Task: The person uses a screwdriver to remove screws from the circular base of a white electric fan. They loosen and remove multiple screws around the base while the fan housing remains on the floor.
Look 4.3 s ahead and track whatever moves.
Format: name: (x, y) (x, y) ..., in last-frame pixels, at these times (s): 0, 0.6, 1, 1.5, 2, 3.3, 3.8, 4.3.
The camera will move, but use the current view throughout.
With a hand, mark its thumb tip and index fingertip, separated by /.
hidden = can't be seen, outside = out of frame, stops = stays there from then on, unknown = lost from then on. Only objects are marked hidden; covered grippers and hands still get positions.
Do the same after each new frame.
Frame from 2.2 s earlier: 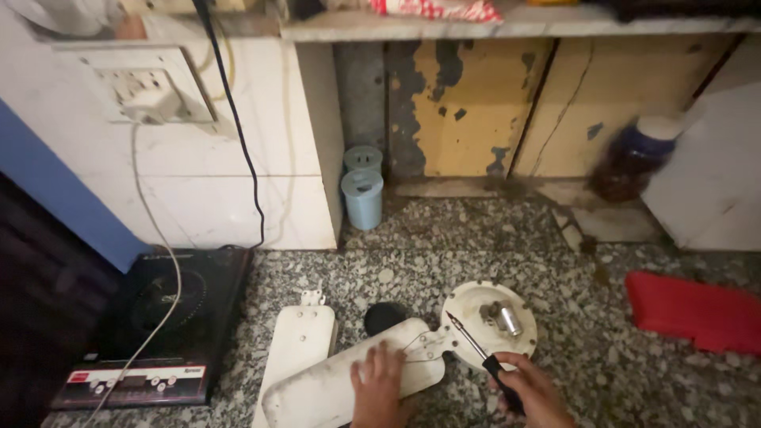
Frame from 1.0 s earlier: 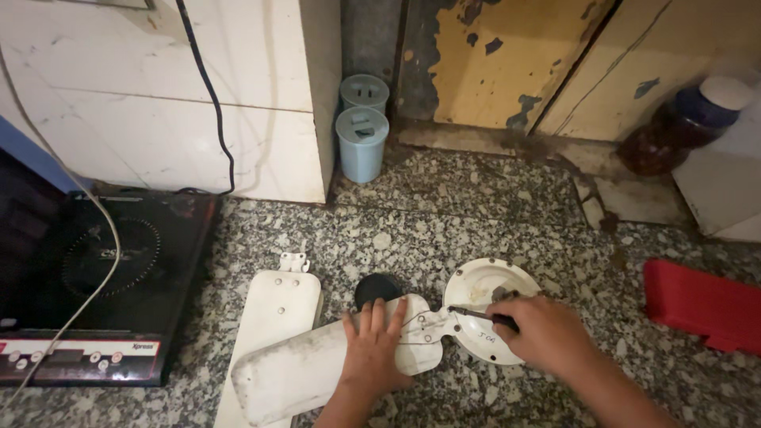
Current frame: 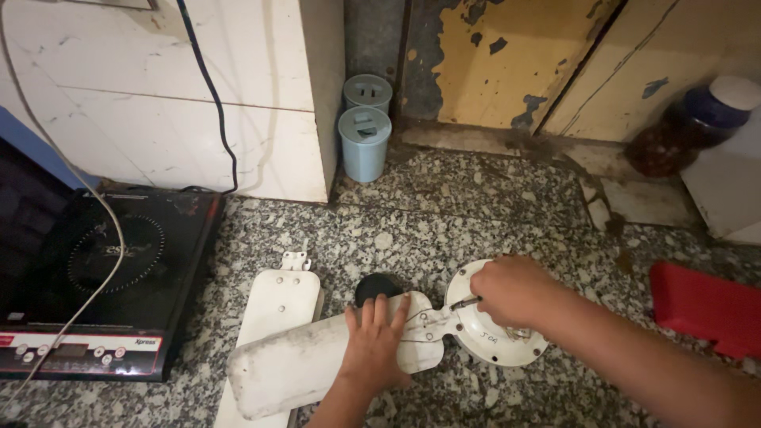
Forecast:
left hand: (405, 388)/(402, 296) (405, 387)/(399, 294) (400, 382)/(401, 293) (398, 379)/(401, 292) (400, 378)/(401, 292) (400, 384)/(399, 292) (452, 323)/(456, 293) (459, 310)/(467, 293)
right hand: (485, 313)/(493, 303) (491, 304)/(487, 299) (480, 304)/(489, 302) (477, 308)/(496, 313) (495, 306)/(492, 308) (470, 294)/(486, 291) (478, 302)/(458, 285) (470, 306)/(470, 280)

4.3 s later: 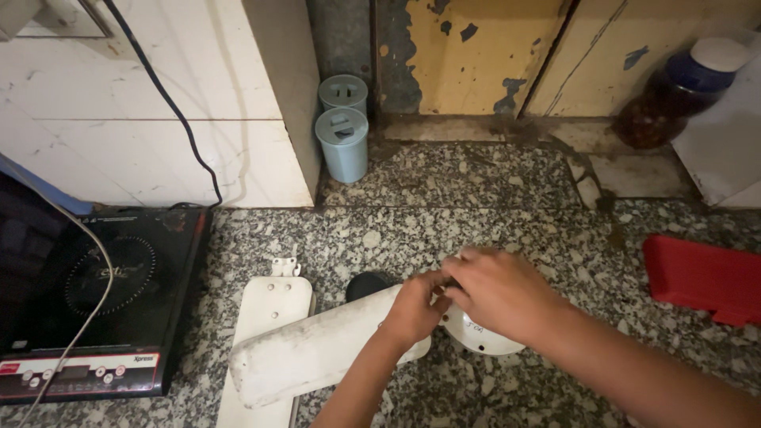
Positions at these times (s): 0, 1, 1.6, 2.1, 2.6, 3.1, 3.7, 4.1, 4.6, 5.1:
left hand: (448, 300)/(455, 282) (439, 298)/(442, 286) (441, 300)/(442, 291) (436, 305)/(441, 295) stops
right hand: (452, 296)/(452, 270) (460, 279)/(444, 272) (440, 283)/(443, 259) (458, 286)/(458, 266) (477, 289)/(463, 268) (460, 295)/(473, 292) (465, 295)/(469, 278) (450, 294)/(479, 295) (474, 294)/(453, 270) (465, 303)/(465, 285)

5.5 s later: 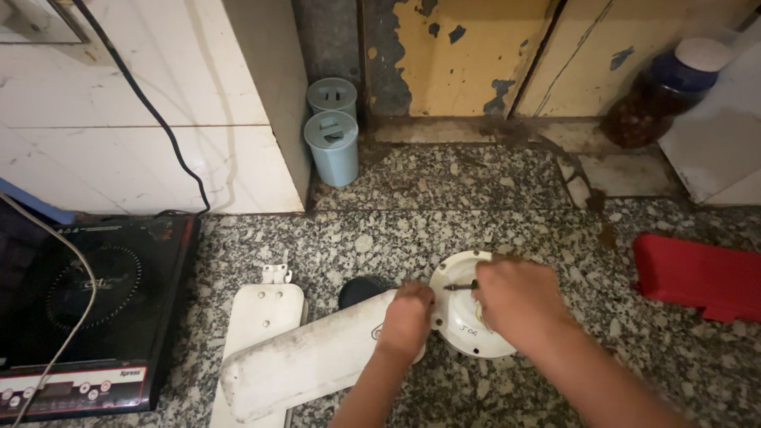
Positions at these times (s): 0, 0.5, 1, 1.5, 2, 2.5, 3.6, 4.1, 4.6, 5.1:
black-handled screwdriver: (474, 285) (481, 290) (484, 298) (483, 301) stops
dusty white fan blade: (321, 353) (324, 354) (325, 354) (324, 362) (327, 367) stops
left hand: (428, 307)/(433, 301) (427, 314)/(433, 300) (431, 313)/(437, 299) (432, 306)/(427, 299) (431, 313)/(430, 299) (430, 322)/(431, 303) (436, 314)/(435, 305) (439, 314)/(435, 301) (432, 322)/(436, 310) (428, 318)/(437, 304)
right hand: (477, 300)/(491, 294) (494, 302)/(504, 294) (493, 307)/(502, 301) (497, 310)/(505, 306) (492, 311)/(502, 304) (494, 313)/(505, 309) (493, 313)/(502, 304) (493, 319)/(503, 317) stops

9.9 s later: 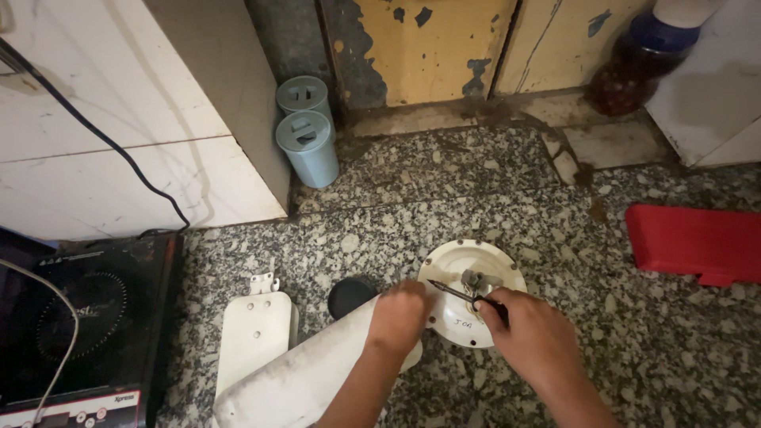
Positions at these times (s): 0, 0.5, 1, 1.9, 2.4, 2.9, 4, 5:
black-handled screwdriver: (471, 300) (470, 300) (467, 312) (470, 286) (438, 300) (442, 291) (462, 307) (442, 300)
right hand: (482, 308)/(493, 308) (481, 307)/(493, 306) (471, 319)/(471, 306) (481, 300)/(489, 280) (441, 318)/(448, 288) (441, 307)/(447, 291) (474, 323)/(467, 296) (444, 309)/(449, 297)

